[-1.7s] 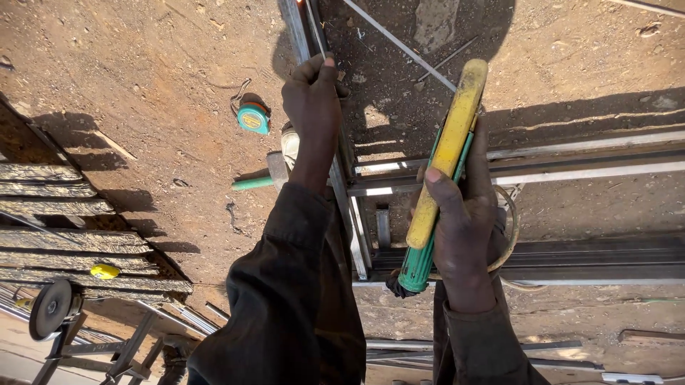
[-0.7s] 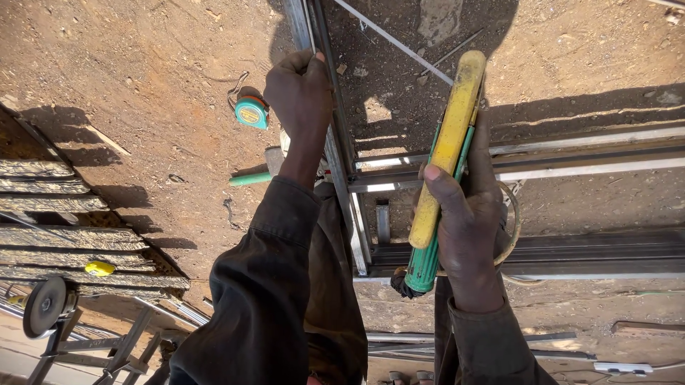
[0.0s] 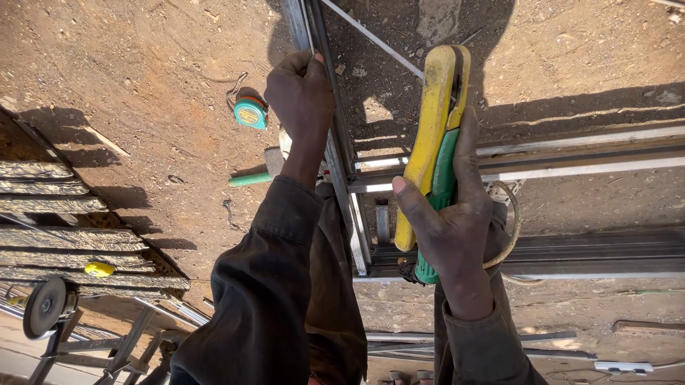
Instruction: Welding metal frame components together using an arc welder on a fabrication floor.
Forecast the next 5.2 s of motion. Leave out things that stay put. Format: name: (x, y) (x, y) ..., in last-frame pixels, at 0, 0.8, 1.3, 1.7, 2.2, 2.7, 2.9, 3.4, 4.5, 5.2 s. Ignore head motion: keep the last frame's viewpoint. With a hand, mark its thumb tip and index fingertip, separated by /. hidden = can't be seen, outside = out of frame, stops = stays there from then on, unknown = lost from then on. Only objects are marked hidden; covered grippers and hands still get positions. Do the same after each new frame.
thin metal filler rod: (310, 38) (312, 40) (310, 40) (310, 40) (310, 42) (312, 41) (313, 56) (316, 37) (310, 35) (307, 32)
left hand: (317, 55)/(325, 77) (317, 56)/(326, 67) (316, 57)/(325, 74) (315, 55)/(324, 60) (315, 56)/(327, 76) (314, 58)/(327, 86) (318, 71)/(333, 77) (321, 49)/(333, 55) (317, 42)/(333, 63) (313, 44)/(327, 55)

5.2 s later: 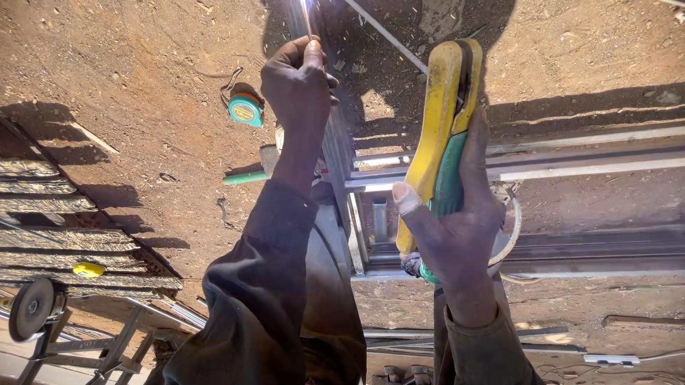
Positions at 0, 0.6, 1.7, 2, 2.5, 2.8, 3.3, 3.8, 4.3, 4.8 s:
thin metal filler rod: (308, 27) (337, 179) (353, 166) (350, 163) (351, 161) (353, 161) (352, 160) (353, 158) stops
left hand: (314, 40)/(329, 51) (342, 189)/(352, 189) (360, 176)/(368, 180) (357, 172)/(368, 176) (359, 170)/(368, 175) (360, 169)/(369, 172) stops

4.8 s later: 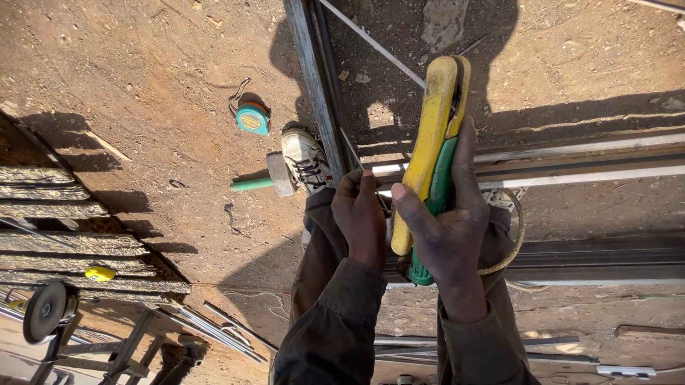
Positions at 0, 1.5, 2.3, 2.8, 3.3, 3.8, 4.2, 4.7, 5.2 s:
yellow and green electrode holder: (431, 169) (437, 173) (446, 175) (447, 177) (454, 174) (448, 175) (450, 171) (445, 173) (443, 172)
thin metal filler rod: (359, 161) (318, 49) (319, 48) (320, 46) (319, 47) (319, 48) (315, 49) (317, 57) (321, 63)
left hand: (367, 173)/(373, 176) (320, 64)/(338, 64) (322, 63)/(336, 59) (323, 64)/(335, 57) (324, 63)/(335, 58) (323, 65)/(333, 57) (317, 66)/(329, 59) (316, 72)/(337, 78) (323, 80)/(338, 81)
right hand: (398, 187)/(471, 124) (402, 190)/(475, 127) (422, 181)/(474, 117) (443, 170)/(471, 115) (441, 175)/(487, 116) (433, 175)/(477, 114) (435, 175)/(487, 114) (428, 176)/(477, 114) (424, 175)/(474, 114)

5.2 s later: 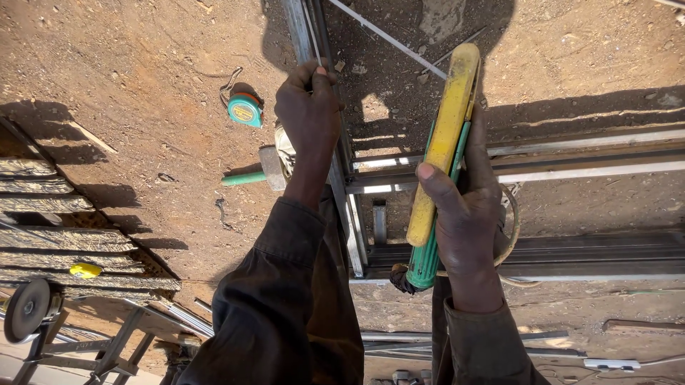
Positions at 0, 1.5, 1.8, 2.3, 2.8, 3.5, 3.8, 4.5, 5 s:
yellow and green electrode holder: (442, 165) (439, 159) (438, 160) (445, 160) (443, 164) (440, 165) (452, 162) (573, 198) (559, 272)
thin metal filler rod: (317, 51) (359, 175) (363, 176) (366, 174) (364, 173) (367, 173) (365, 172) (383, 172) (409, 226)
left hand: (318, 69)/(334, 71) (372, 194)/(375, 194) (375, 192)/(379, 191) (379, 190)/(383, 192) (377, 189)/(380, 192) (378, 188)/(382, 191) (376, 187)/(380, 187) (387, 187)/(391, 183) (415, 239)/(411, 231)
right hand: (424, 168)/(475, 106) (420, 165)/(475, 102) (417, 164)/(472, 101) (426, 166)/(483, 98) (423, 167)/(476, 103) (420, 167)/(471, 102) (433, 168)/(491, 106) (543, 218)/(615, 125) (539, 285)/(547, 226)

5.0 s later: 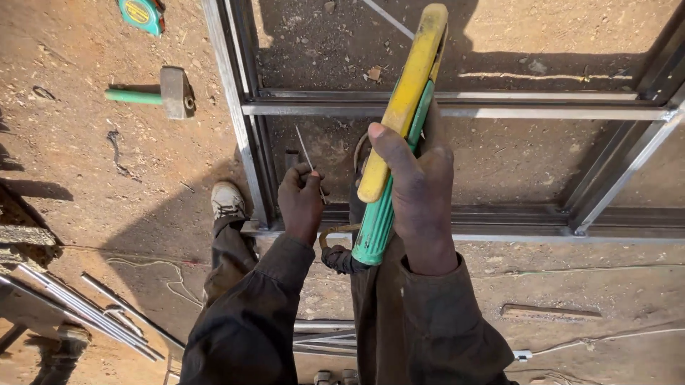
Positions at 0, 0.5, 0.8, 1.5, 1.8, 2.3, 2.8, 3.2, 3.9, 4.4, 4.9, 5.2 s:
yellow and green electrode holder: (401, 132) (303, 248) (311, 241) (307, 232) (310, 234) (314, 230) (318, 232) (329, 227) (322, 231) stops
thin metal filler rod: (309, 161) (255, 175) (260, 156) (254, 150) (256, 154) (256, 148) (259, 146) (257, 145) (260, 144) stops
left hand: (314, 174)/(312, 169) (255, 189)/(256, 182) (260, 170)/(261, 161) (259, 163)/(260, 153) (261, 166)/(263, 156) (261, 159)/(264, 152) stops
right hand: (376, 130)/(397, 95) (274, 248)/(336, 201) (286, 251)/(339, 209) (281, 248)/(336, 207) (289, 245)/(336, 204) (293, 237)/(340, 197) (303, 236)/(339, 195) (317, 230)/(343, 192) (307, 237)/(347, 197) (312, 235)/(350, 196) stops

